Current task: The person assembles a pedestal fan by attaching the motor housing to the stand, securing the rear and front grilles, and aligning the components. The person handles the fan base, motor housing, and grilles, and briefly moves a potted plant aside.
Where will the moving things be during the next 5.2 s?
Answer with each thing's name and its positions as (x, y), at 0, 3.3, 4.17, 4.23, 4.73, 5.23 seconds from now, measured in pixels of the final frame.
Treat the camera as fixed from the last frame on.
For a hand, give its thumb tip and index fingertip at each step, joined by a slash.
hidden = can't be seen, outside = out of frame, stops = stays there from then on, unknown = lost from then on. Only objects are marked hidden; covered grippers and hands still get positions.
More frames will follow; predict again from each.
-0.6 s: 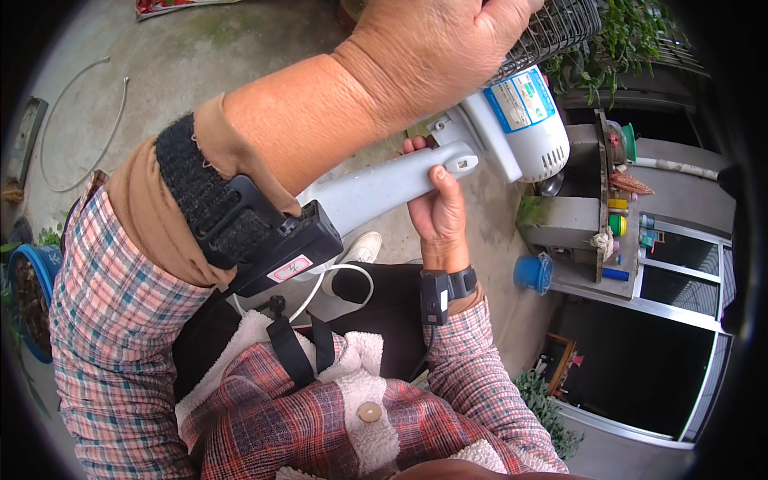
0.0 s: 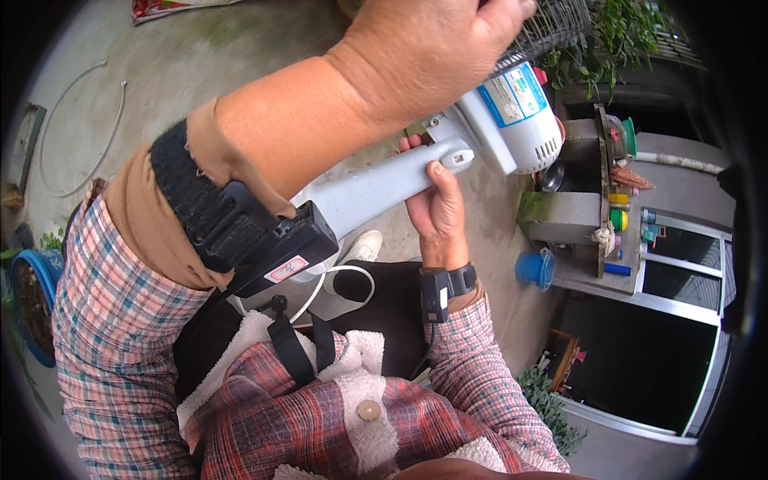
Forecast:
white electric fan: (478, 130) (573, 177) (547, 160) (546, 159) (490, 142) (411, 122)
tiny metal screw: hidden hidden hidden hidden (412, 146) (390, 69)
left hand: outside/(501, 3) (443, 154)/(441, 149) (417, 165)/(419, 158) (417, 164)/(419, 158) (413, 142)/(414, 137) (389, 61)/(396, 61)
right hand: (432, 164)/(423, 137) (451, 168)/(443, 134) (437, 162)/(435, 134) (435, 162)/(434, 135) (413, 159)/(421, 140) (380, 155)/(393, 145)

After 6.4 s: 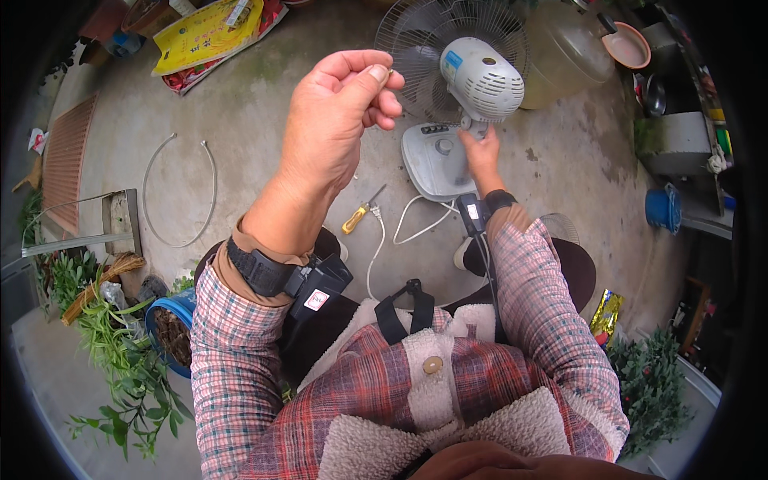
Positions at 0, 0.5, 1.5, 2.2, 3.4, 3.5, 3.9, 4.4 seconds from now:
white electric fan: (466, 90) (478, 116) (479, 138) stops
tiny metal screw: (391, 70) (405, 68) (415, 112) hidden hidden hidden hidden hidden
left hand: (381, 68)/(387, 59) (392, 69)/(393, 59) (414, 119)/(409, 101) (409, 263)/(398, 254) unknown
right hand: (458, 130)/(470, 118) (464, 149)/(478, 137) (428, 193)/(431, 195) (415, 221)/(404, 223) (403, 164)/(399, 161) (403, 164)/(400, 161) (406, 169)/(403, 167) (410, 188)/(406, 183)

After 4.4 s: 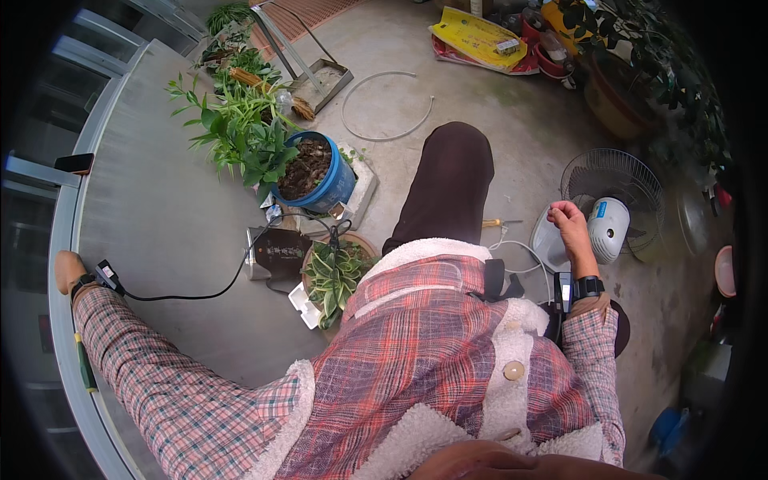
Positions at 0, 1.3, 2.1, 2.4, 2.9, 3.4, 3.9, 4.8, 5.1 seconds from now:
small round-leaved plant in white pot: hidden (453, 449) (453, 449) (453, 449) (453, 449) (463, 450) (459, 443) (468, 449) (478, 452)
left hand: (69, 257)/(70, 259) (506, 90)/(511, 79) (484, 104)/(477, 99) (483, 100)/(473, 97) (486, 97)/(472, 90) unknown
right hand: (553, 210)/(552, 207) (645, 308)/(652, 302) (512, 363)/(510, 365) (472, 355)/(472, 356) (450, 422)/(459, 423) (462, 431)/(474, 440) (464, 434)/(469, 446) (469, 433)/(475, 448) (472, 431)/(477, 429)

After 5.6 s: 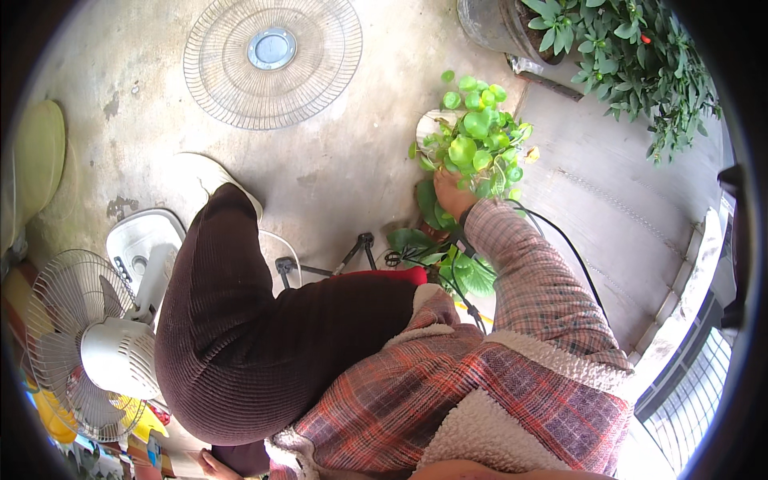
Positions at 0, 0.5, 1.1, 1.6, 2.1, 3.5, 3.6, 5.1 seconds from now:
small round-leaved plant in white pot: (468, 138) (504, 97) (512, 95) stops
left hand: (204, 448)/(205, 445) (207, 455)/(206, 452) (214, 460)/(214, 458) outside/(243, 478) outside (208, 438)/(201, 438) (199, 439)/(188, 438) (192, 373)/(174, 373)
right hand: (437, 185)/(439, 174) (479, 131)/(475, 117) (444, 267)/(444, 259) (421, 252)/(420, 232) (412, 257)/(412, 234) (378, 203)/(383, 202) (351, 177)/(351, 176) (113, 344)/(97, 330)

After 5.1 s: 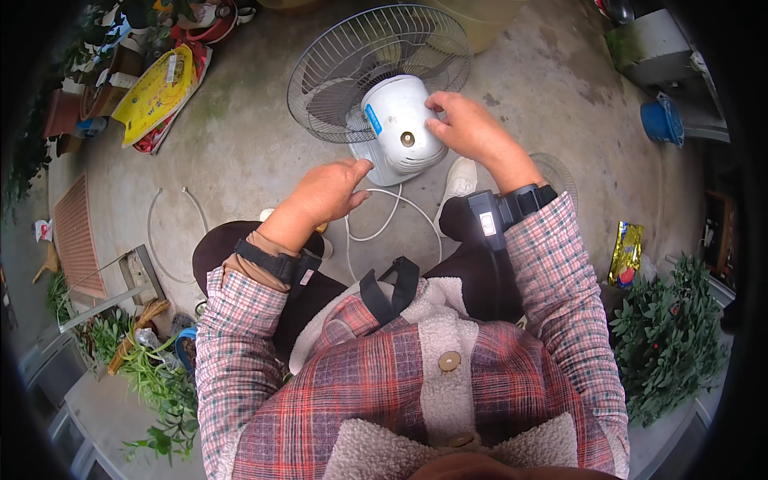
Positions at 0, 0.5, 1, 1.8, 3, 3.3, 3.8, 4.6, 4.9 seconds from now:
large translucent water jug: (480, 17) (480, 17) (480, 17) (480, 17) outside outside (513, 16) (548, 44) (543, 36)
left hand: (365, 192)/(363, 172) (361, 193)/(357, 177) (357, 190)/(355, 174) (355, 190)/(353, 173) (353, 203)/(349, 187) (347, 201)/(348, 180) stops
right hand: (431, 120)/(431, 104) (450, 98)/(450, 95) (439, 100)/(449, 105) (428, 99)/(437, 104) outside outside (584, 6)/(595, 1) (620, 76)/(623, 87) (613, 63)/(618, 73)

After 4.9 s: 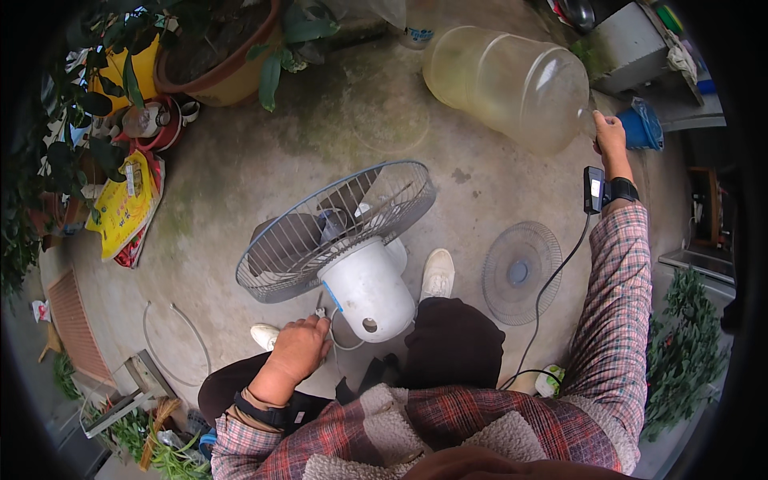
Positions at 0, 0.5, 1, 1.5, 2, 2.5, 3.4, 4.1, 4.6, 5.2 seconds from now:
round wire front fan grille: (520, 272) (520, 272) (520, 272) (520, 272) (520, 272) (520, 272) (520, 272) (544, 265) (578, 258) (581, 318)
large translucent water jug: (510, 86) (461, 75) (384, 73) (371, 65) (387, 74) (386, 39) (401, 37) (401, 37) (401, 37) hidden
left hand: (327, 345)/(323, 326) (327, 344)/(321, 329) (327, 345)/(321, 328) (330, 347)/(323, 332) (326, 347)/(322, 327) (325, 345)/(321, 325) (315, 350)/(314, 330) (239, 403)/(231, 391) (247, 401)/(241, 390) (351, 431)/(328, 385)
right hand: (593, 111)/(598, 118) (517, 84)/(536, 73) (448, 55)/(427, 35) (416, 13)/(409, 7) outside outside (491, 320)/(497, 312) (520, 298)/(515, 298) (541, 308)/(541, 297) (559, 362)/(558, 333)

